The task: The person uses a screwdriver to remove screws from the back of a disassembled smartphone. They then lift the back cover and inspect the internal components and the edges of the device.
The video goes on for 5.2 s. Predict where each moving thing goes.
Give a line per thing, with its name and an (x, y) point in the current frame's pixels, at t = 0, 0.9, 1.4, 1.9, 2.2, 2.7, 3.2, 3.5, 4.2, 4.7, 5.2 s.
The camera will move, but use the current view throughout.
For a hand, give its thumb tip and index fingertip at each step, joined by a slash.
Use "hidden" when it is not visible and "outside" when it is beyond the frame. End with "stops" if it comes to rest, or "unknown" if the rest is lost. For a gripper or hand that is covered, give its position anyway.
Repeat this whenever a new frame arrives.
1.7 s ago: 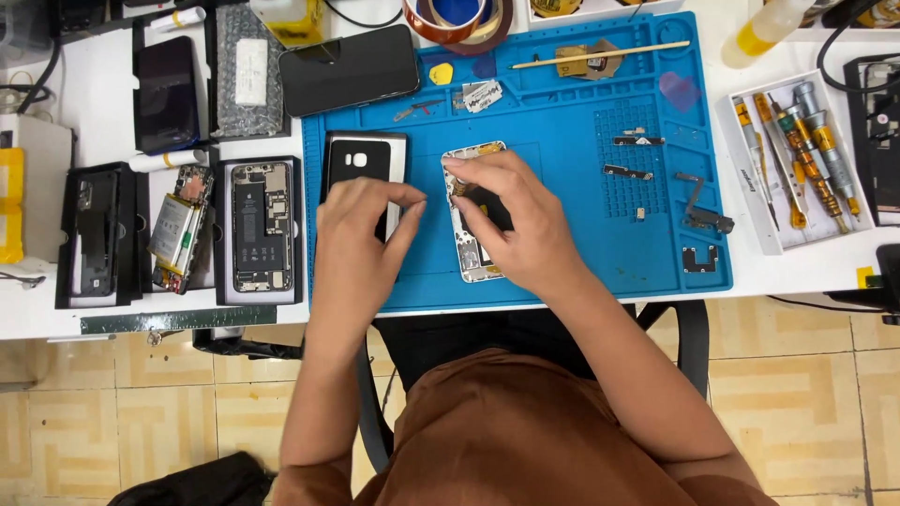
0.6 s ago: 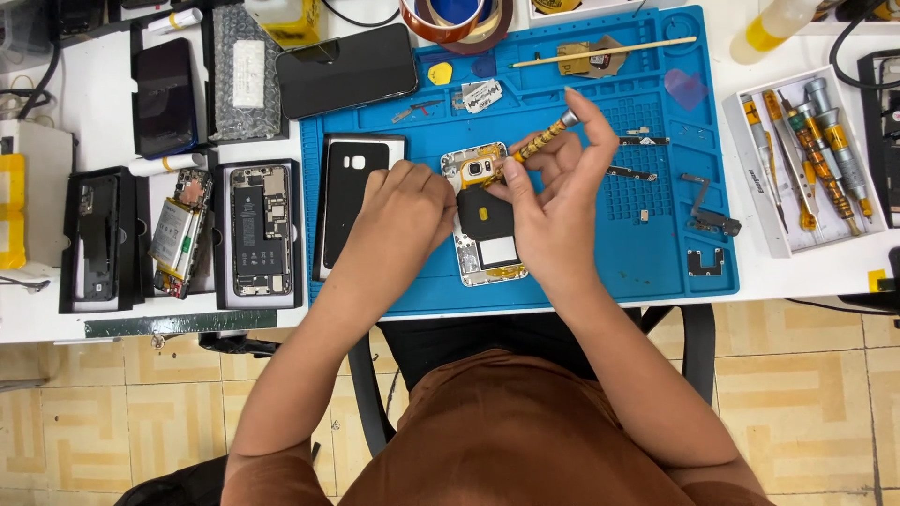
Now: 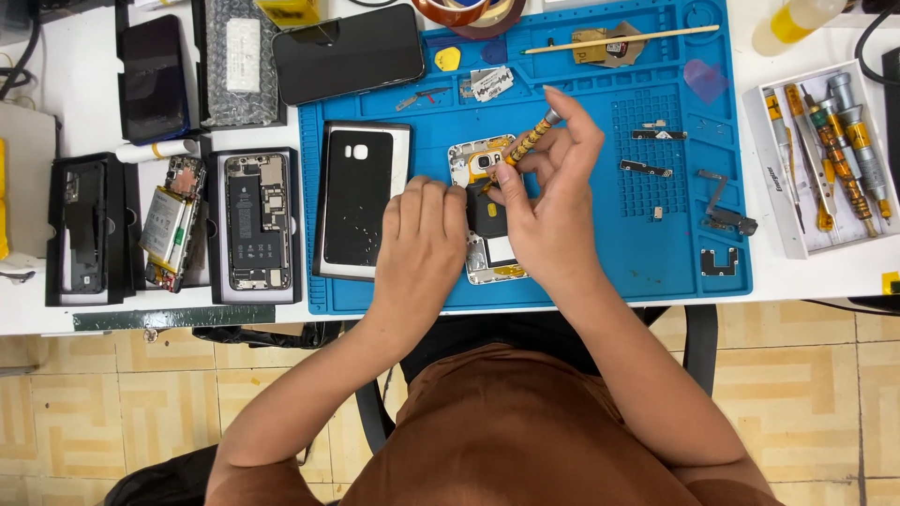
yellow patterned precision screwdriver: (523, 145) (476, 141) (429, 174) (373, 209) (372, 219) (383, 220) (384, 214) (389, 215) (450, 147) (479, 132) (473, 132)
left hand: (448, 201)/(453, 195) (342, 211)/(344, 207) (365, 209)/(357, 198) (347, 283)/(352, 192) (374, 300)/(353, 205) (290, 271)/(271, 162) (316, 276)/(319, 188) (323, 264)/(293, 179) (380, 212)/(375, 200) (444, 191)/(440, 188) (431, 189)/(432, 176)
right hand: (501, 165)/(544, 102) (460, 163)/(490, 98) (424, 182)/(407, 142) (410, 231)/(381, 160) (411, 249)/(374, 170) (422, 256)/(382, 174) (427, 251)/(386, 172) (428, 251)/(388, 177) (445, 172)/(446, 105) (477, 146)/(501, 65) (469, 153)/(496, 71)

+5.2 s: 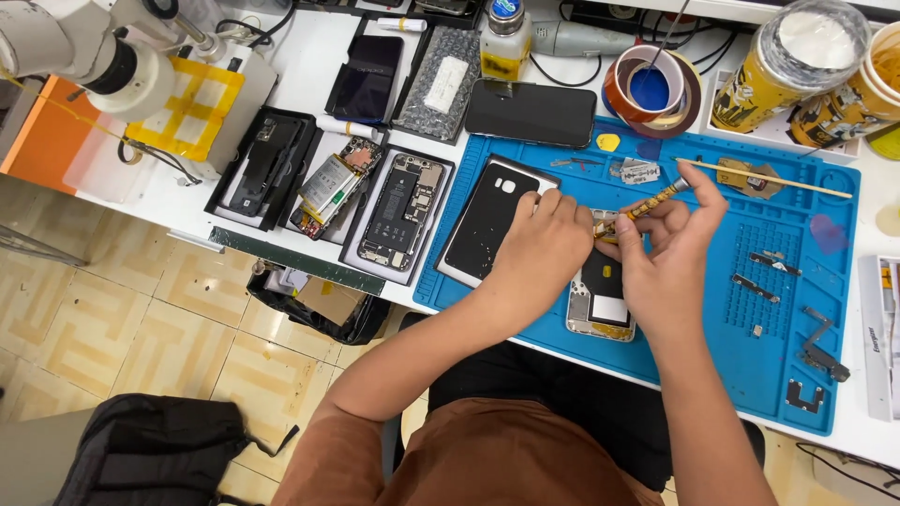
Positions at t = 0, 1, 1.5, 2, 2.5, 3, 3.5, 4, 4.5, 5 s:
yellow patterned precision screwdriver: (643, 207) (724, 198) (731, 185) (643, 174) (633, 176) (622, 189) (610, 178) (594, 167) (582, 195) (593, 206)
left hand: (564, 240)/(572, 229) (504, 211)/(504, 207) (620, 342)/(638, 276) (610, 333)/(631, 282) (611, 332)/(626, 283) (611, 333)/(624, 288) (589, 330)/(621, 302) (540, 193)/(521, 140) (532, 250)/(552, 196) (547, 181)/(539, 129)
right hand: (628, 222)/(688, 168) (699, 203)/(779, 163) (698, 195)/(780, 159) (621, 189)/(669, 142) (615, 191)/(660, 147) (601, 201)/(627, 163) (581, 198)/(619, 151) (602, 181)/(602, 144) (627, 220)/(609, 153) (634, 228)/(611, 167)

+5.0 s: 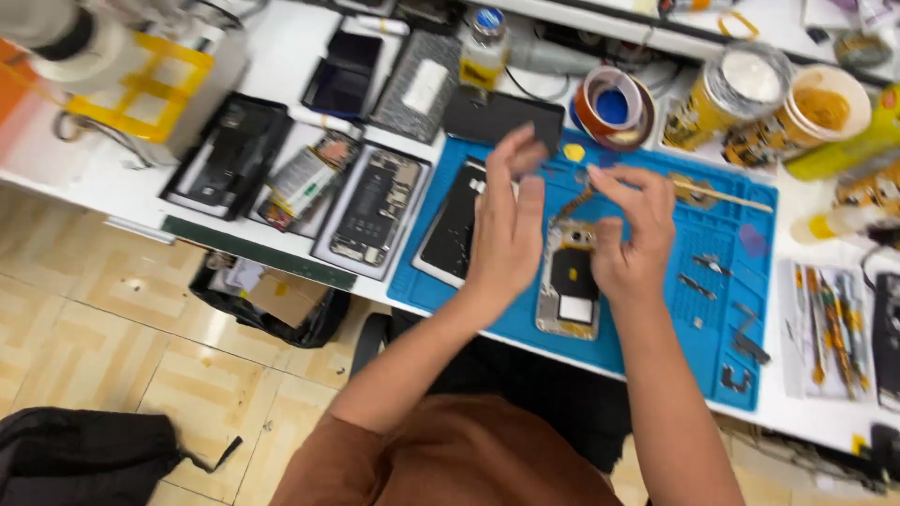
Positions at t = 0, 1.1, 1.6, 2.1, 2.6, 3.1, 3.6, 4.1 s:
yellow patterned precision screwdriver: (575, 202) (673, 176) (644, 184) (619, 199) (619, 202) (633, 198) (626, 194) (629, 208)
left hand: (536, 177)/(528, 129) (563, 219)/(563, 215) (556, 212)/(552, 213) (565, 203)/(560, 215) (563, 203)/(560, 219) (555, 194)/(548, 203) (472, 214)/(466, 211) (587, 216)/(596, 187)
right hand: (612, 223)/(590, 168) (646, 181)/(714, 142) (622, 195)/(667, 146) (600, 214)/(619, 168) (600, 207)/(620, 173) (616, 210)/(638, 160) (615, 205)/(630, 162) (633, 222)/(630, 174)

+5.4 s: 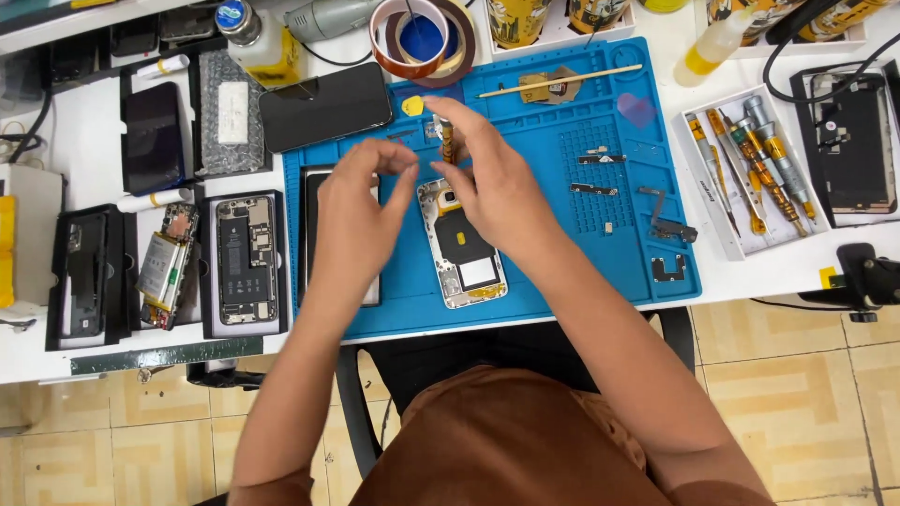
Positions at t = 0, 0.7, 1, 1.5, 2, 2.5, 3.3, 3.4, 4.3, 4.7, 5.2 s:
yellow patterned precision screwdriver: (447, 145) (513, 103) (506, 107) (490, 122) (464, 141) (452, 155) (464, 150) (461, 148) (465, 144) (493, 124) (521, 109)
left hand: (416, 168)/(415, 158) (449, 176)/(444, 176) (439, 186)/(445, 169) (427, 171)/(423, 168) (350, 215)/(346, 204) (459, 171)/(450, 94) (367, 186)/(425, 169) (410, 161)/(402, 102) (432, 164)/(430, 110) (453, 177)/(453, 167) (469, 182)/(467, 175)
right hand: (435, 162)/(431, 91) (491, 118)/(525, 57) (486, 122)/(519, 63) (467, 145)/(491, 89) (454, 157)/(451, 114) (457, 160)/(439, 118) (467, 156)/(455, 106) (464, 156)/(449, 109) (459, 153)/(453, 100) (473, 140)/(504, 70) (499, 122)/(544, 57)

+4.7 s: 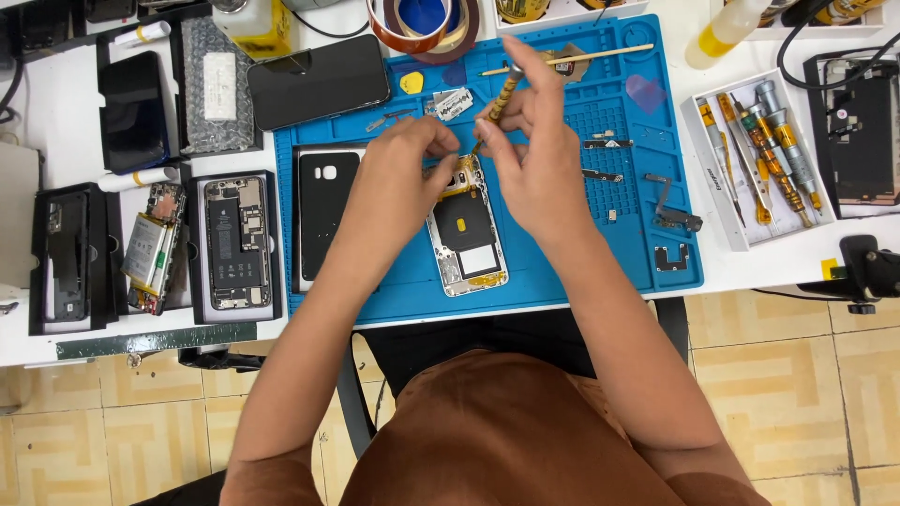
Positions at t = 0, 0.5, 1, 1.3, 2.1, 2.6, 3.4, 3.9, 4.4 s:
yellow patterned precision screwdriver: (498, 107) (528, 91) (526, 105) (523, 113) (521, 118) (540, 96) (535, 148) (562, 186) hidden
left hand: (454, 162)/(454, 151) (469, 166)/(468, 159) (463, 155)/(468, 144) (457, 158)/(471, 151) (458, 160)/(470, 156) (411, 164)/(411, 164) (406, 242)/(395, 211) (466, 278)/(465, 236) (442, 279)/(448, 253)
right hand: (476, 123)/(512, 48) (505, 104)/(556, 35) (510, 111)/(561, 65) (502, 125)/(555, 71) (499, 130)/(537, 74) (519, 106)/(571, 43) (520, 169)/(552, 108) (554, 200)/(622, 112) unknown

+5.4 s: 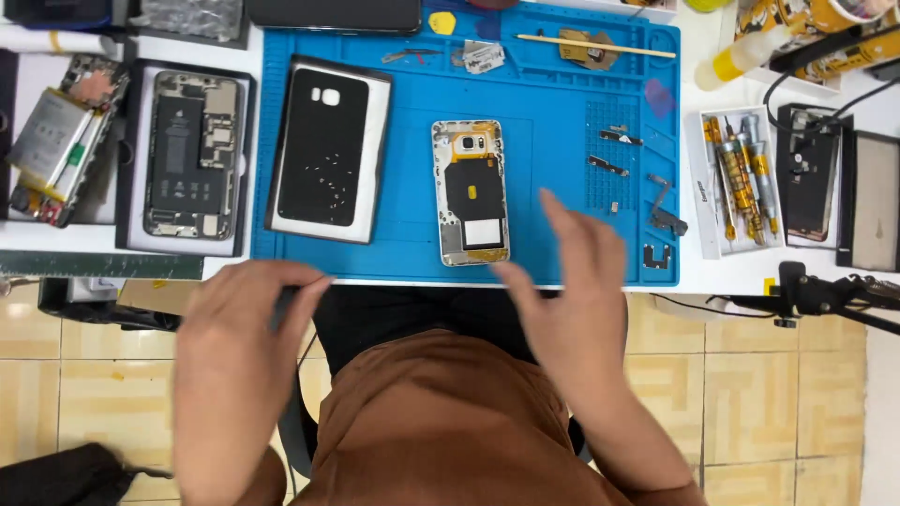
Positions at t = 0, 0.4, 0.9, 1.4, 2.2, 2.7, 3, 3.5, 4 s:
gold smartphone with exposed back: (471, 193) (474, 194) (509, 197) (504, 218) (520, 227) (525, 232) (521, 233) (520, 198) (495, 219)
left hand: (327, 284)/(313, 282) (140, 373)/(132, 391) (472, 233)/(419, 113) (508, 261)/(447, 114) (484, 278)/(444, 153) (479, 286)/(438, 160) (472, 282)/(437, 164) (447, 218)/(434, 135) (428, 226)/(499, 188)
right hand: (506, 258)/(552, 193) (438, 243)/(481, 180) (533, 266)/(520, 196) (522, 294)/(530, 238) (554, 233)/(522, 239) (551, 235)/(510, 230) (552, 236)/(511, 236) (553, 257)/(503, 206) (465, 296)/(522, 240)

